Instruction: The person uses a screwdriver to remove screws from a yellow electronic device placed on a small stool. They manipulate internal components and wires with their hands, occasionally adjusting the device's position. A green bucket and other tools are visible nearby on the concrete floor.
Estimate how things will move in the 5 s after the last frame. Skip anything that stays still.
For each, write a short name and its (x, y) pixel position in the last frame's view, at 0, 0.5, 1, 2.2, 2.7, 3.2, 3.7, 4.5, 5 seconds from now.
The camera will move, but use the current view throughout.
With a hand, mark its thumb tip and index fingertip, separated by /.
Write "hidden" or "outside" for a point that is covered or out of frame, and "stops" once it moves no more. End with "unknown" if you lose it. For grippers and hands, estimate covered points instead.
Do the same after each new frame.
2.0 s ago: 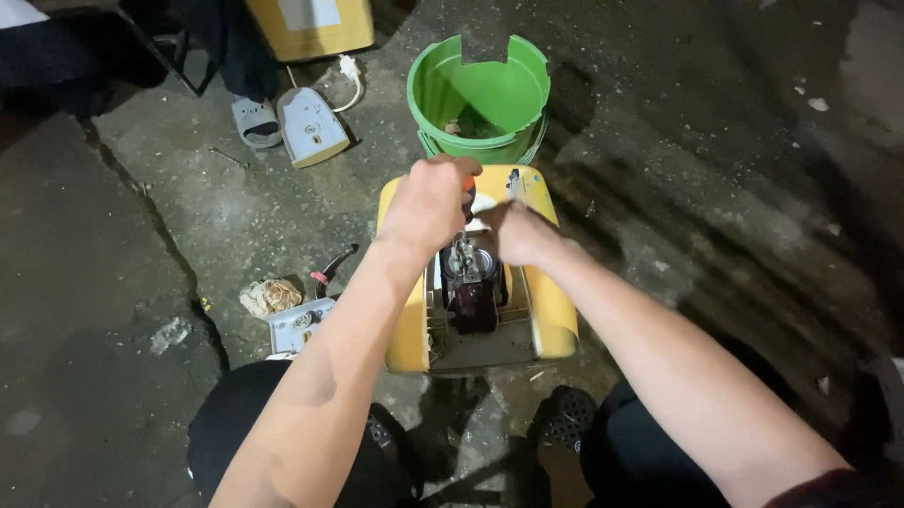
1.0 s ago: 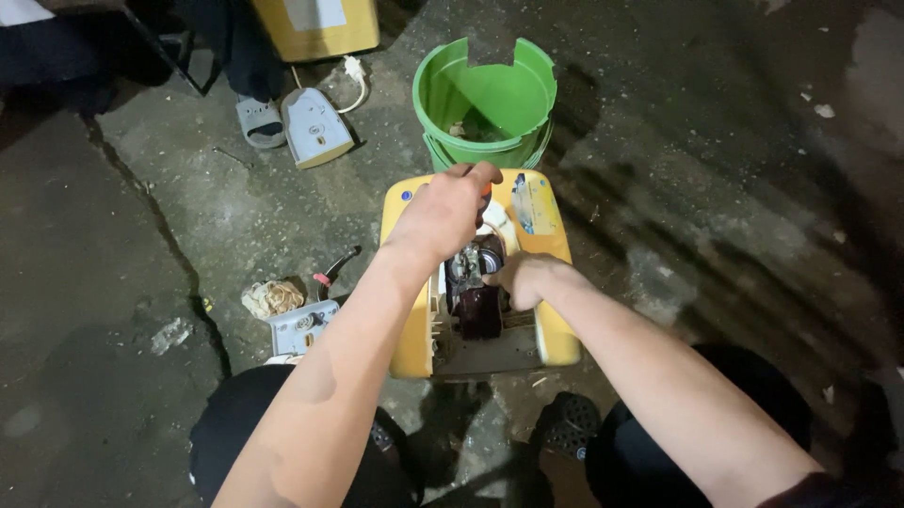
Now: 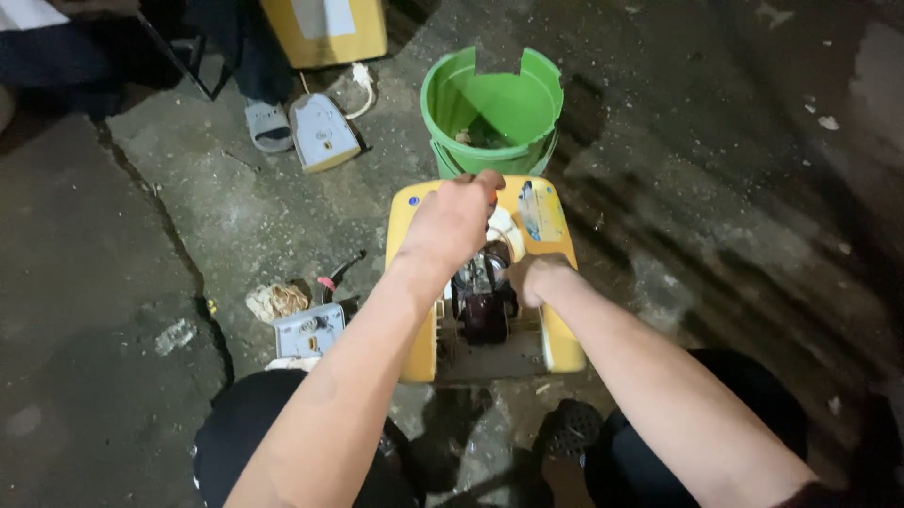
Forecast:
orange-handled screwdriver: (490, 207) (492, 212) (488, 212) (476, 218) (473, 220) (481, 200) (469, 208) (483, 218) (486, 218)
left hand: (487, 213)/(492, 195) (493, 215)/(496, 195) (486, 216)/(498, 194) (488, 208)/(457, 186) (486, 203)/(477, 176) (484, 206)/(474, 179) (491, 199)/(445, 186) (490, 227)/(472, 204) (484, 223)/(488, 191)
right hand: (524, 297)/(519, 284) (533, 303)/(504, 286) (528, 312)/(497, 291) (518, 319)/(497, 291) stops

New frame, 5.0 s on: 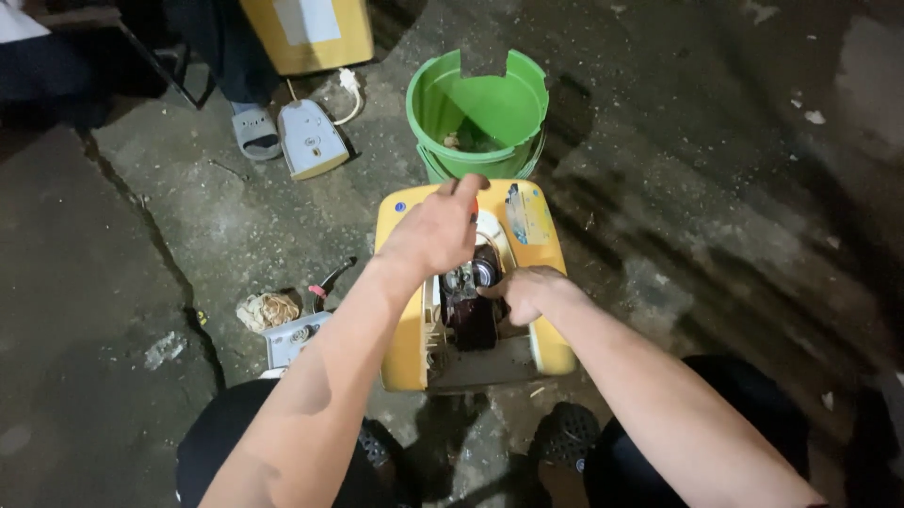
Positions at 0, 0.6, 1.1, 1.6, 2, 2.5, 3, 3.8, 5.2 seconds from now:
left hand: (471, 223)/(474, 191) (459, 224)/(453, 185) (462, 230)/(450, 198) (462, 236)/(459, 206) (450, 224)/(453, 202) (446, 216)/(446, 203) (449, 222)/(448, 198) (459, 238)/(450, 203) (476, 218)/(487, 182)
right hand: (505, 321)/(485, 293) (512, 308)/(502, 290) (519, 307)/(500, 287) (483, 233)/(474, 196) (475, 221)/(476, 218) (464, 212)/(475, 212) (466, 208)/(479, 208) (489, 227)/(470, 197) (490, 209)/(489, 188)

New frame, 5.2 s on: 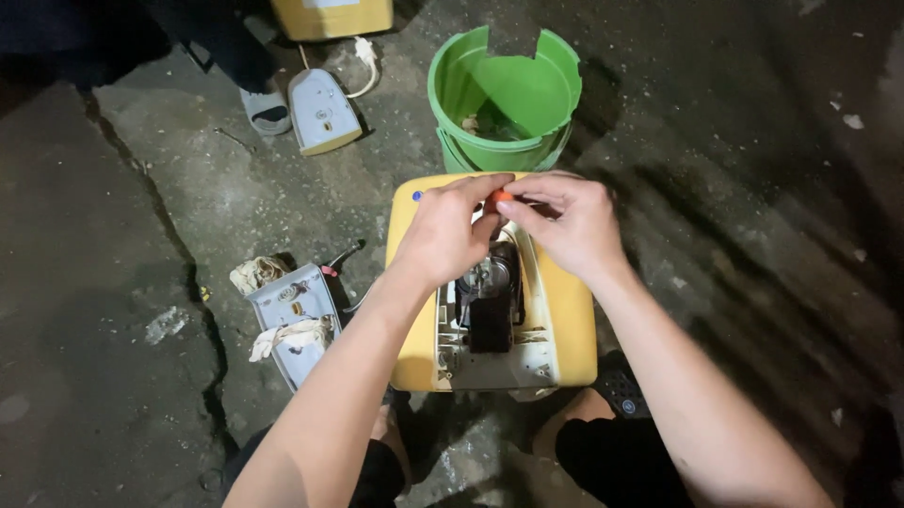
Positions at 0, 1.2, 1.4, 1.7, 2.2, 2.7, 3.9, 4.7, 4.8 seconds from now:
orange-handled screwdriver: (499, 205) (503, 197) (497, 202) (494, 208) (497, 212) (501, 210) (490, 231) (492, 219) (494, 221)
left hand: (493, 224)/(507, 184) (500, 215)/(497, 178) (499, 218)/(492, 178) (497, 222)/(479, 203) (488, 219)/(494, 152) (503, 225)/(497, 192) (515, 226)/(495, 202) (505, 230)/(476, 208) (507, 232)/(478, 211)
right hand: (509, 213)/(510, 190) (512, 220)/(513, 177) (512, 228)/(509, 171) (501, 233)/(498, 187) (518, 236)/(509, 168) (506, 227)/(508, 192) (512, 292)/(502, 286) (503, 301)/(501, 292) (500, 300)/(498, 290)

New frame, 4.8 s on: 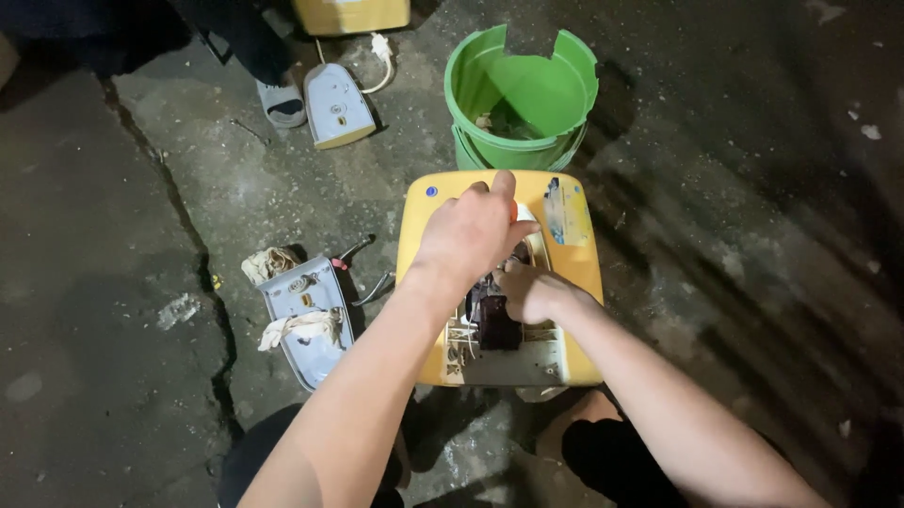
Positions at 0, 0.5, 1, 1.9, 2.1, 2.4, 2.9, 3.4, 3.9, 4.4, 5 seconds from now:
left hand: (525, 227)/(497, 206) (504, 230)/(500, 196) (524, 229)/(493, 207) (506, 244)/(513, 207) (512, 231)/(499, 203) (514, 226)/(495, 197) (504, 232)/(507, 200) (517, 217)/(497, 193) (518, 219)/(499, 190) (519, 219)/(500, 188) (505, 228)/(514, 194)
right hand: (511, 297)/(508, 288) (509, 290)/(514, 284) (506, 287)/(510, 282) (506, 292)/(512, 287) (507, 292)/(507, 279) (508, 292)/(500, 271) (513, 261)/(514, 245) (513, 251)/(510, 249) (513, 253)/(509, 245) (505, 256)/(500, 238) (507, 255)/(501, 251)

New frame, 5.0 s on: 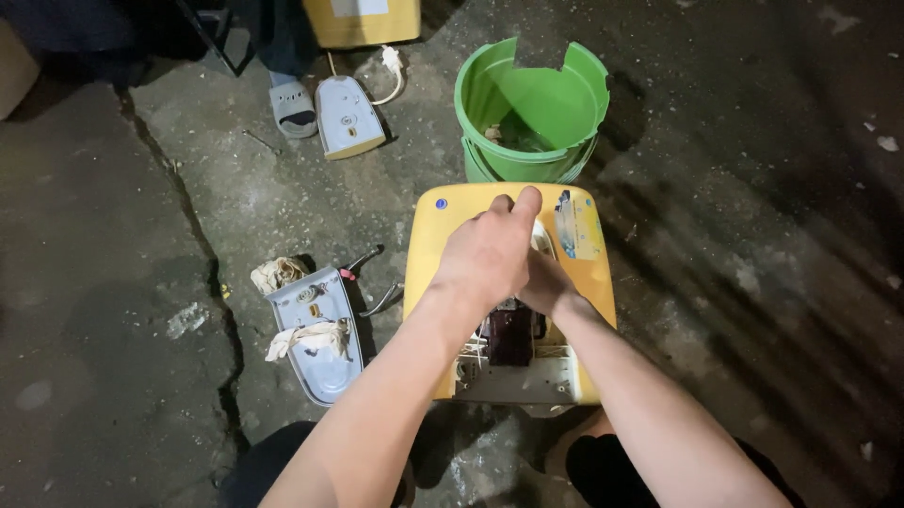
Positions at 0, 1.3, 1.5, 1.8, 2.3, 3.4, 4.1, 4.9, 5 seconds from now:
left hand: (512, 249)/(521, 214) (514, 247)/(512, 215) (511, 246)/(508, 216) (514, 241)/(499, 215) (511, 243)/(510, 205) (528, 258)/(538, 213) (520, 243)/(531, 208) stops

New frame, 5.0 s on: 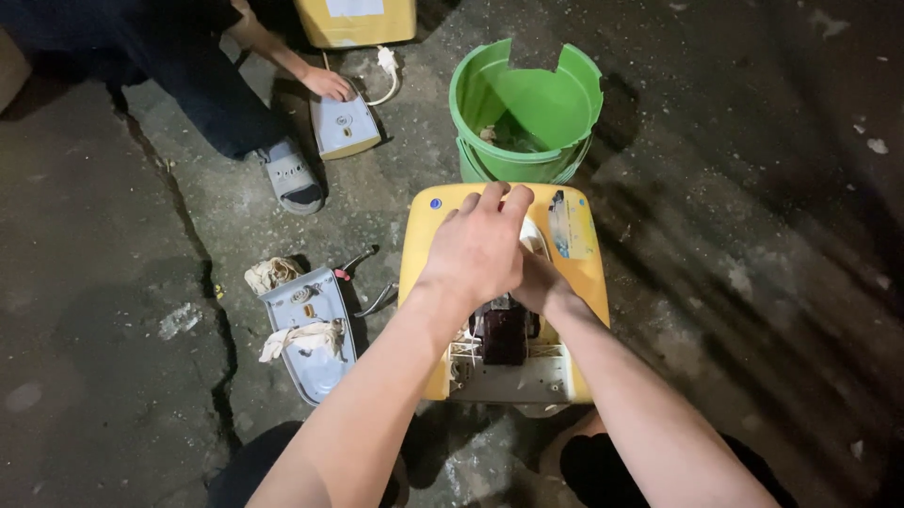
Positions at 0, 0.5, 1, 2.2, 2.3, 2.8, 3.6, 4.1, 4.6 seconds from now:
right hand: (513, 270)/(506, 270) (513, 270)/(506, 269) (513, 268)/(506, 266) (510, 263)/(504, 260) (510, 264)/(505, 260) (510, 262)/(505, 259) (509, 258)/(505, 253) stops

